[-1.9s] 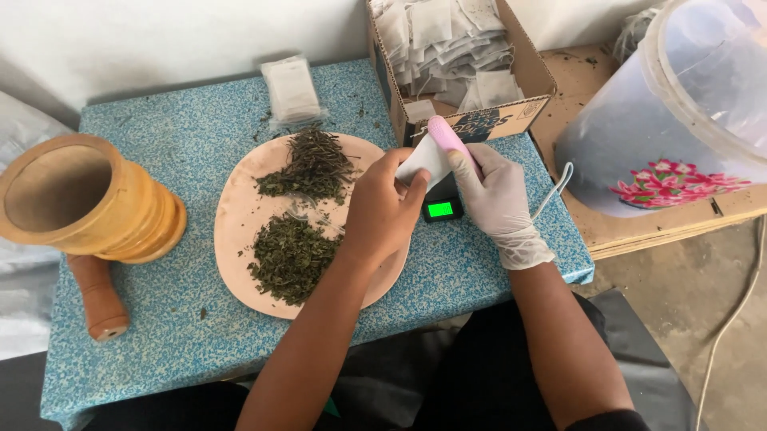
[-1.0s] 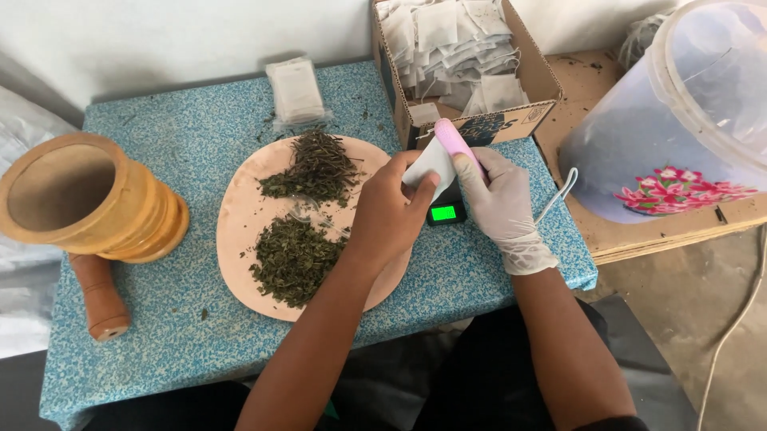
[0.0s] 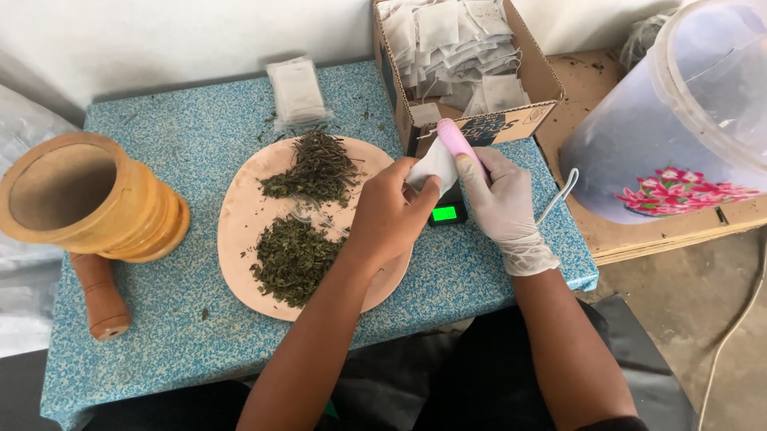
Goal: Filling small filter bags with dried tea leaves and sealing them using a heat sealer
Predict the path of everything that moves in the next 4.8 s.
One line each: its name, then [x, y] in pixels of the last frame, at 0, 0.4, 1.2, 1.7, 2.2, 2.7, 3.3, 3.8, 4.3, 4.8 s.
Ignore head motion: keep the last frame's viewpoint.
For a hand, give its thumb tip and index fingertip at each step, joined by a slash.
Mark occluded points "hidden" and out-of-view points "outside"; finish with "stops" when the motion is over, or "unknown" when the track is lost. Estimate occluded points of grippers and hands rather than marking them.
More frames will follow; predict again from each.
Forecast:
left hand: [437, 183]/[430, 173] [430, 175]/[423, 167] [437, 177]/[425, 147] [429, 175]/[431, 141] [432, 175]/[442, 165] [431, 180]/[421, 154] [431, 181]/[422, 149] [438, 177]/[433, 168] [441, 175]/[427, 170] [442, 178]/[426, 176]
right hand: [459, 154]/[457, 154] [464, 157]/[453, 169] [470, 156]/[458, 169] [465, 156]/[454, 168] [465, 155]/[455, 167] [469, 155]/[457, 167] [474, 153]/[463, 165] [470, 152]/[459, 166] [466, 153]/[456, 159] [480, 148]/[468, 154]

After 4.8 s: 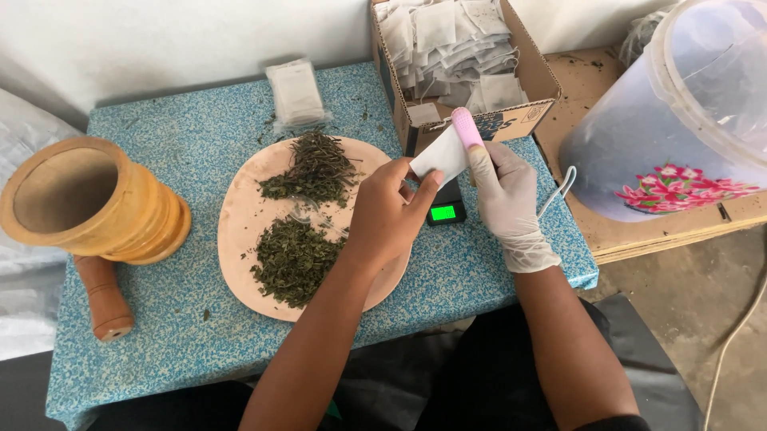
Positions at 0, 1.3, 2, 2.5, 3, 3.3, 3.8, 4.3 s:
pink heat sealer: [475, 145] [474, 148] [473, 153] [480, 153] [472, 155] [488, 137] [500, 167] [494, 160]
left hand: [438, 176]/[423, 175] [436, 175]/[424, 151] [432, 177]/[421, 151] [435, 179]/[422, 167] [434, 177]/[424, 168] [427, 174]/[419, 161] [421, 164]/[409, 159] [433, 170]/[426, 164]
right hand: [477, 146]/[465, 152] [472, 149]/[466, 148] [474, 150]/[460, 162] [475, 151]/[466, 149] [467, 152]/[458, 156] [492, 139]/[478, 140] [485, 173]/[502, 168] [500, 153]/[484, 159]

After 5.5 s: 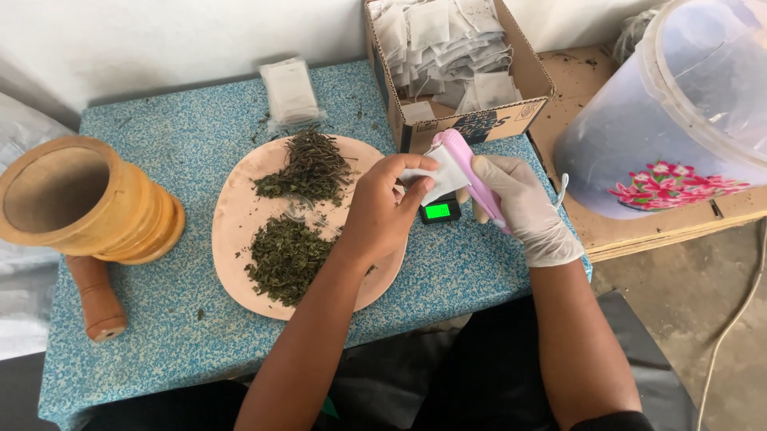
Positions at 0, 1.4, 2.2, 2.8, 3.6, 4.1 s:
pink heat sealer: [473, 180] [464, 158] [471, 173] [471, 172] [474, 167] [467, 164]
filled white tea bag: [440, 174] [436, 161] [431, 161] [433, 157] stops
left hand: [430, 180]/[437, 167] [416, 175]/[419, 164] [414, 170]/[390, 145] [423, 169]/[398, 154] [424, 168]/[430, 148] [418, 171]/[419, 154]
right hand: [472, 156]/[464, 188] [470, 147]/[458, 178] [473, 145]/[460, 187] [477, 144]/[457, 189] [478, 140]/[458, 183] [467, 142]/[453, 177]

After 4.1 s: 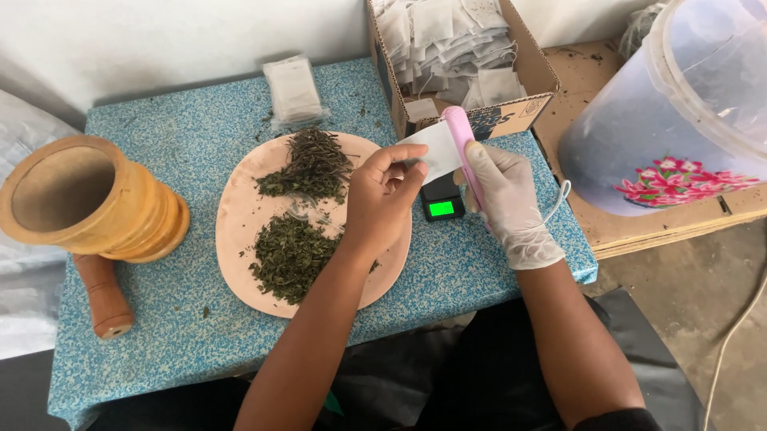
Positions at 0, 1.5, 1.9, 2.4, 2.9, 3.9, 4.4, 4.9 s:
pink heat sealer: [470, 162] [499, 193] stops
filled white tea bag: [434, 151] [431, 105] outside [428, 17] [444, 19] stops
plastic pack of empty filter bags: [292, 91] [292, 91] [292, 91] [292, 91] [292, 91] [270, 84] [239, 109] [246, 109]
left hand: [421, 169]/[422, 152] [421, 115]/[420, 88] [429, 23]/outside [427, 46]/[425, 41] [349, 66]/[349, 43] [248, 127]/[232, 92] [274, 133]/[223, 86] [278, 143]/[243, 97]
right hand: [470, 139]/[456, 175] [453, 118]/[460, 104] outside [438, 26]/[438, 23] [362, 57]/[357, 47] [290, 80]/[288, 74] [270, 120]/[253, 119] [267, 129]/[272, 128]

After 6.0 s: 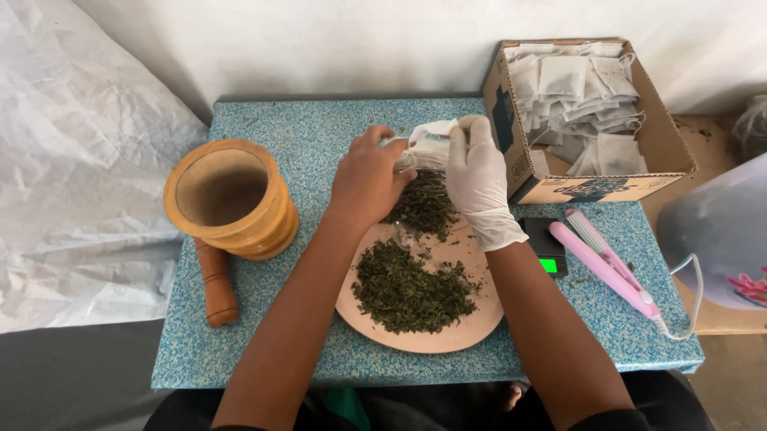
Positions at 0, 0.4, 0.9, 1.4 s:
plastic pack of empty filter bags: [410, 152] [414, 145] [401, 138] [401, 138]
empty white filter bag with string: [434, 132] [413, 126] [414, 129] [380, 208]
left hand: [411, 174]/[406, 146] [390, 153]/[394, 141] [419, 164]/[398, 113] [382, 214]/[372, 213]
right hand: [456, 130]/[458, 129] [444, 125]/[436, 127] [443, 128]/[434, 135] [434, 248]/[429, 238]

